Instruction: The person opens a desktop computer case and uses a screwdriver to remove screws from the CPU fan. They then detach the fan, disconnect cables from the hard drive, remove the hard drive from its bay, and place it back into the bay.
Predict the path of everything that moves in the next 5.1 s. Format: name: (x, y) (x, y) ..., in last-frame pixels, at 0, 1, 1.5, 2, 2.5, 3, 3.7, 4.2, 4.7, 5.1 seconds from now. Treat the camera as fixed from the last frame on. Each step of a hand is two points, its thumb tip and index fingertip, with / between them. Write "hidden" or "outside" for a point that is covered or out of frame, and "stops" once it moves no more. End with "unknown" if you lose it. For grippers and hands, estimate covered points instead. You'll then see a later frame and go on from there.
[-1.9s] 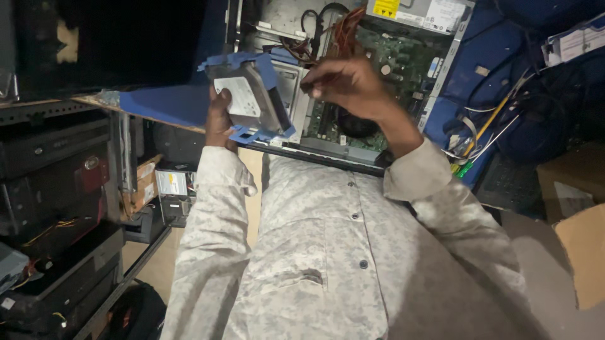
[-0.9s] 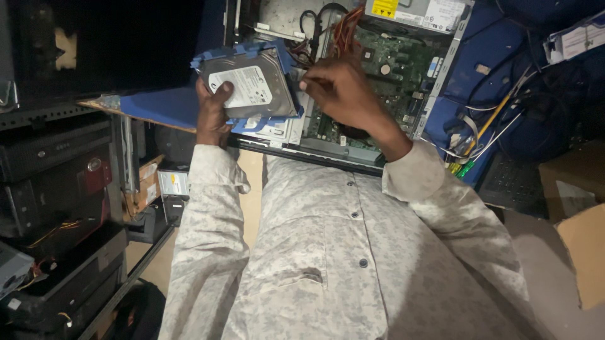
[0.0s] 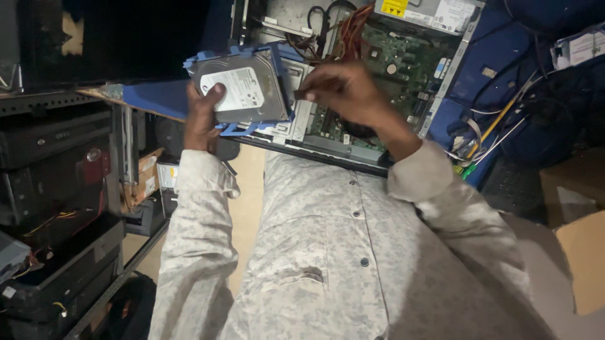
hard drive in blue caddy: (239, 90) (241, 93) (253, 121) (265, 126) (266, 123) (258, 121) (252, 106) (250, 100) (258, 91) (261, 90)
orange SATA data cable: (336, 57) (331, 59) (322, 79) (319, 87) stops
multicolored power cable with black connector: (302, 45) (302, 45) (302, 45) (303, 37) (318, 24) (332, 28) (324, 78) (326, 92) (333, 94) (332, 94)
left hand: (220, 85)/(207, 70) (228, 89)/(213, 70) (241, 122)/(229, 108) (255, 127)/(244, 113) (255, 124)/(247, 111) (246, 120)/(239, 109) (232, 104)/(223, 91) (232, 93)/(222, 73) (242, 81)/(234, 59) (244, 77)/(237, 53)
right hand: (306, 97)/(303, 87) (299, 98)/(299, 93) (322, 114)/(318, 107) (285, 38)/(296, 34) (325, 21)/(330, 22) (346, 32)/(348, 26) (337, 117)/(320, 108) (309, 125)/(315, 114) (318, 115)/(323, 107) (316, 117)/(323, 110)

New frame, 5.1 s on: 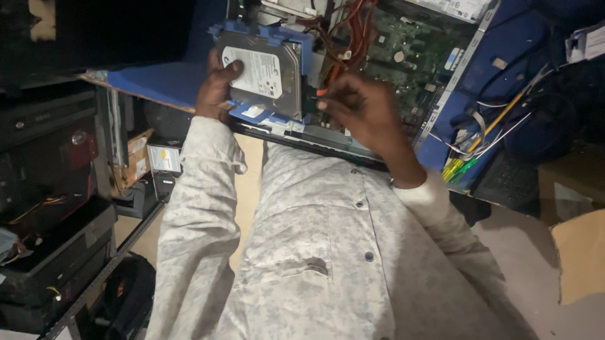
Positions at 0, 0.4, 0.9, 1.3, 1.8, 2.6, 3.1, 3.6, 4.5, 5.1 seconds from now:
hard drive in blue caddy: (261, 74) (259, 70) (260, 68) (250, 76) (260, 107) (260, 110) (262, 104) (266, 102) outside outside
multicolored power cable with black connector: (340, 83) (346, 79) (346, 81) (355, 90) (345, 98) (337, 97) (338, 97) (344, 98) (332, 67) (332, 67)
left hand: (243, 59)/(235, 32) (243, 54)/(235, 31) (241, 52)/(235, 33) (231, 69)/(214, 44) (244, 108)/(238, 91) (241, 112)/(228, 98) (245, 104)/(228, 92) (248, 101)/(234, 87) outside outside
right hand: (322, 107)/(330, 100) (342, 105)/(342, 90) (332, 113)/(329, 93) (352, 125)/(353, 112) (327, 127)/(327, 115) (320, 116)/(320, 109) (327, 116)/(326, 108) (329, 116)/(328, 110) (336, 46)/(340, 3) (341, 33)/outside

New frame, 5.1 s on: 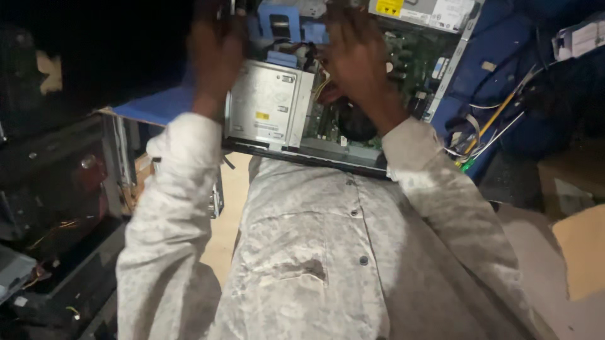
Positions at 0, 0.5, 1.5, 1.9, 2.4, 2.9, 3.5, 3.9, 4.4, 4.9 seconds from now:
hard drive in blue caddy: (295, 13) (300, 9) (302, 2) outside outside outside outside outside outside outside
left hand: (241, 21)/(238, 7) (280, 36)/(279, 19) (281, 4)/outside (288, 47)/(296, 28) (286, 9)/(285, 19) outside outside outside outside (278, 13)/outside
right hand: (329, 49)/(331, 17) (322, 49)/(326, 22) (328, 30)/(324, 5) (335, 22)/outside (332, 16)/outside (316, 34)/(320, 2) (311, 2)/outside outside (306, 9)/outside (313, 39)/outside

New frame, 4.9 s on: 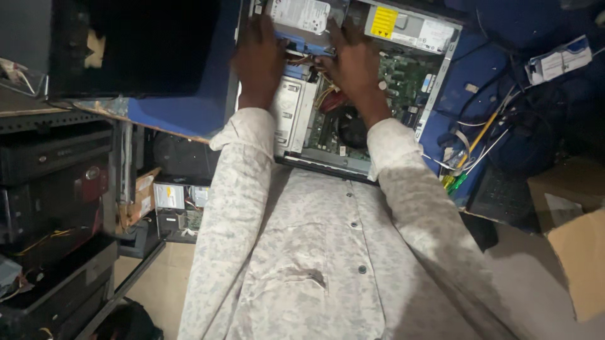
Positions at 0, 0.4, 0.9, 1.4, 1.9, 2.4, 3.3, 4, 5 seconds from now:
hard drive in blue caddy: (302, 16) (305, 16) (306, 19) (306, 21) (305, 23) (307, 16) (305, 18) (305, 13) outside
open desktop computer case: (340, 84) (340, 84) (340, 84) (340, 84) (340, 84) (340, 84) (340, 84) (340, 84) (317, 73)
left hand: (287, 33)/(265, 6) (293, 41)/(297, 33) (293, 47)/(296, 33) (294, 46)/(293, 41) (281, 58)/(293, 36) (283, 49)/(299, 30) (291, 47)/outside (297, 33)/outside (244, 85)/(223, 49)
right hand: (316, 59)/(327, 12) (319, 61)/(333, 25) (326, 61)/(328, 45) (327, 62)/(328, 47) (328, 67)/(324, 49) (322, 60)/(322, 35) (319, 60)/(304, 37) (311, 51)/(297, 29) (383, 141)/(409, 127)

